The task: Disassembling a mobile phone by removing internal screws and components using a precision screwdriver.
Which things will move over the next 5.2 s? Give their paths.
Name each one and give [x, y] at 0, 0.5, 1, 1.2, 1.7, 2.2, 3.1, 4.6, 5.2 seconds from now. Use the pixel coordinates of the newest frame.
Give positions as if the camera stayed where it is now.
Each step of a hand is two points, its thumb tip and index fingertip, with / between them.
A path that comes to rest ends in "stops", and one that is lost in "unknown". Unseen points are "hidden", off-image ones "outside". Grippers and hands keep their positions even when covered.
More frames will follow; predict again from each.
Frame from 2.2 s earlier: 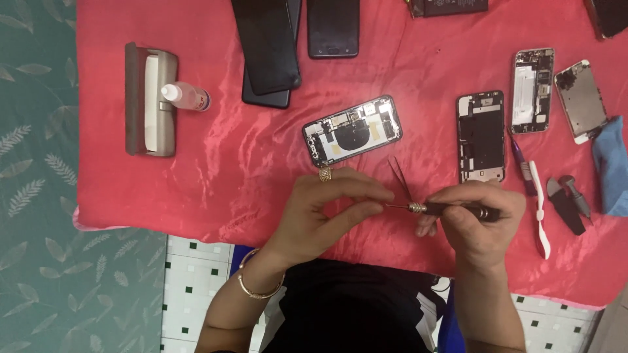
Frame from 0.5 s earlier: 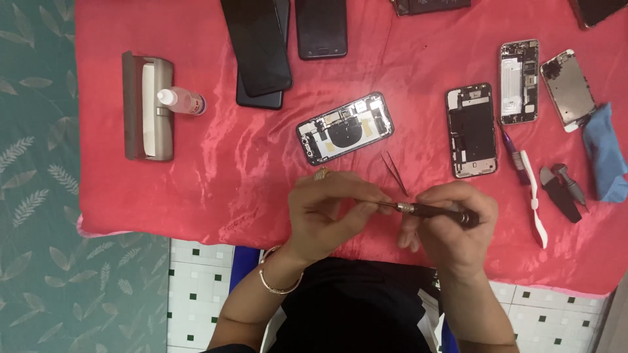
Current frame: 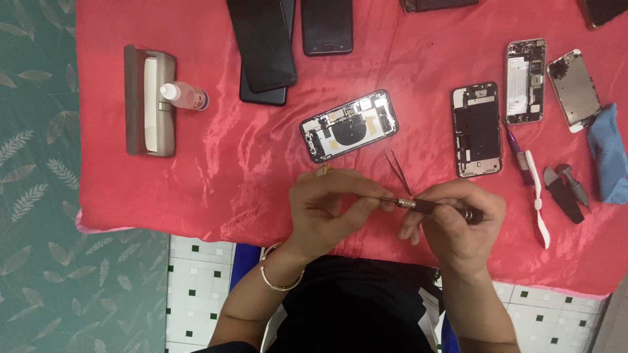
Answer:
black precision screwdriver: [434, 208] [433, 212] [435, 221] [435, 223] [433, 226] [433, 229] [425, 212] [434, 219] [438, 224]
left hand: [383, 202]/[386, 193] [387, 209]/[388, 197] [387, 216]/[388, 207] [385, 219]/[388, 208] [384, 220]/[385, 209] [377, 216]/[377, 209] [364, 200]/[363, 187] [371, 205]/[369, 202] [373, 210]/[372, 207]
right hand: [441, 209]/[424, 197] [444, 213]/[424, 198] [440, 224]/[421, 206] [443, 224]/[422, 207] [434, 237]/[428, 212] [432, 239]/[437, 217] [426, 220]/[425, 200] [429, 223]/[429, 207] [433, 223]/[432, 211]

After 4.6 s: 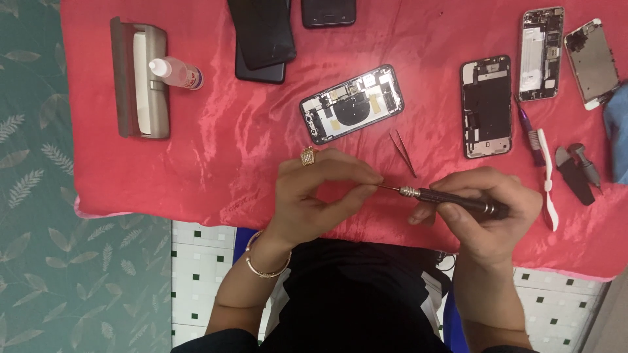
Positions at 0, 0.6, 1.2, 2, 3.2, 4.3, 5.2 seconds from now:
black precision screwdriver: [444, 198] [448, 203] [450, 206] [420, 159] [365, 112] [361, 112] [349, 108]
left hand: [375, 184]/[373, 180] [378, 189]/[377, 185] [381, 192]/[381, 187] [311, 133]/[309, 126] [297, 86]/[303, 91] [298, 84]/[303, 93] [289, 87]/[297, 99]
right hand: [437, 202]/[437, 186] [441, 202]/[441, 190] [440, 208]/[443, 195] [409, 158]/[415, 148] [355, 113]/[361, 105] [351, 111]/[357, 104] [339, 104]/[334, 100]

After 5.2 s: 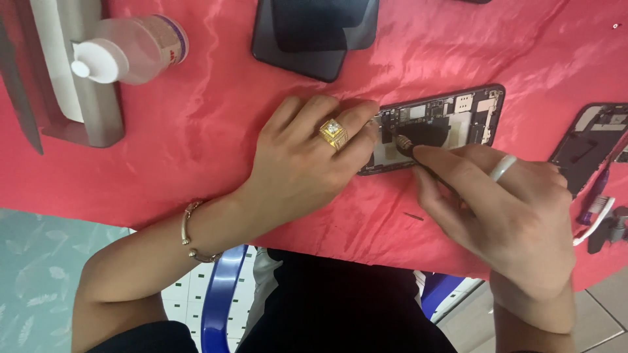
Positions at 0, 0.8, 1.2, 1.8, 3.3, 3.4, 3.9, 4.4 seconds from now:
black precision screwdriver: [444, 176] [434, 178] [427, 177] [425, 168] [415, 159] stops
left hand: [358, 122]/[362, 136] [345, 119]/[346, 142] [346, 123]/[347, 138] [338, 119]/[345, 133] [341, 115]/[334, 123] [340, 114]/[335, 121] [336, 113]/[335, 120] [335, 115]/[333, 118]
right hand: [425, 157]/[422, 153] [426, 169]/[402, 156] [411, 170]/[396, 152] [405, 155]/[403, 137] [396, 142]/[408, 137] [405, 140]/[402, 135] [404, 142]/[407, 139] [398, 141]/[405, 142]

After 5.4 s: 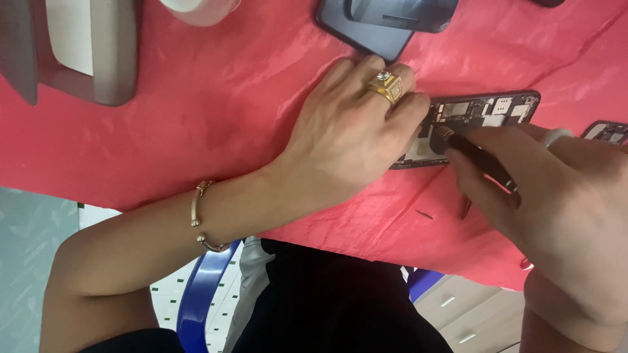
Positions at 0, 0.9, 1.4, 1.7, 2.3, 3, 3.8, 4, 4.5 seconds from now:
right hand: [461, 139]/[471, 144] [459, 139]/[466, 139] [456, 136]/[481, 167] [453, 136]/[490, 175] [462, 139]/[457, 136] [464, 146]/[450, 139] [494, 144]/[449, 150] [483, 140]/[449, 144] [455, 140]/[459, 134]

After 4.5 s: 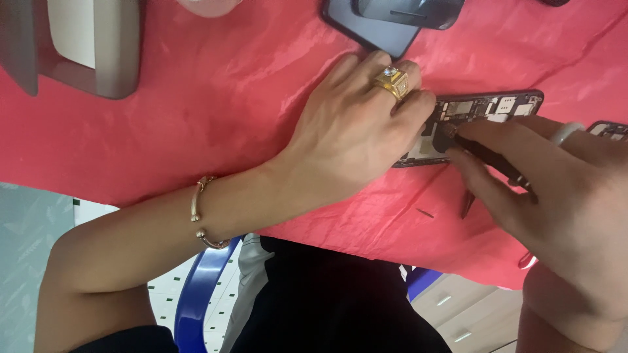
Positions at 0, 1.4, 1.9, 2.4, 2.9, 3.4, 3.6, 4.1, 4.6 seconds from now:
black precision screwdriver: [489, 158] [503, 157] [587, 182] outside outside outside outside outside [624, 159]
left hand: [402, 107]/[406, 105] [411, 113]/[409, 102] [429, 113]/[429, 103] [481, 134]/[487, 104] [551, 141]/[574, 116] [571, 152]/[584, 103] [568, 147]/[574, 106] [560, 149]/[574, 107] [566, 149]/[576, 104]
right hand: [460, 138]/[464, 132] [480, 143]/[491, 133] [558, 183]/[574, 160] [627, 169]/outside outside outside outside [607, 151]/[620, 146] [602, 145]/[615, 143]

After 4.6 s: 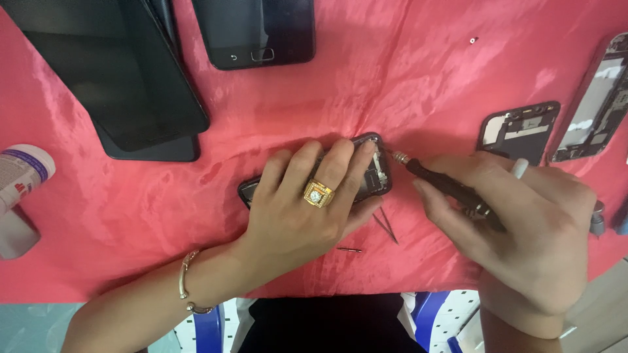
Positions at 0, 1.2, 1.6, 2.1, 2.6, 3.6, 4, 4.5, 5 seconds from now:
black precision screwdriver: [446, 184] [449, 187] [458, 188] [452, 188] [434, 180] [429, 183] [427, 183] [423, 184] [420, 182]
left hand: [389, 185]/[366, 143] [389, 184]/[358, 149] [389, 188]/[359, 150] [386, 187]/[357, 157] [377, 201]/[352, 160] [375, 200]/[348, 160] stops
right hand: [420, 174]/[432, 169] [425, 177]/[440, 174] [431, 177]/[447, 176] [423, 180]/[439, 174] [408, 168]/[423, 164] [404, 169]/[418, 166] [405, 168]/[416, 165] [396, 171]/[406, 158] [401, 162]/[406, 158]

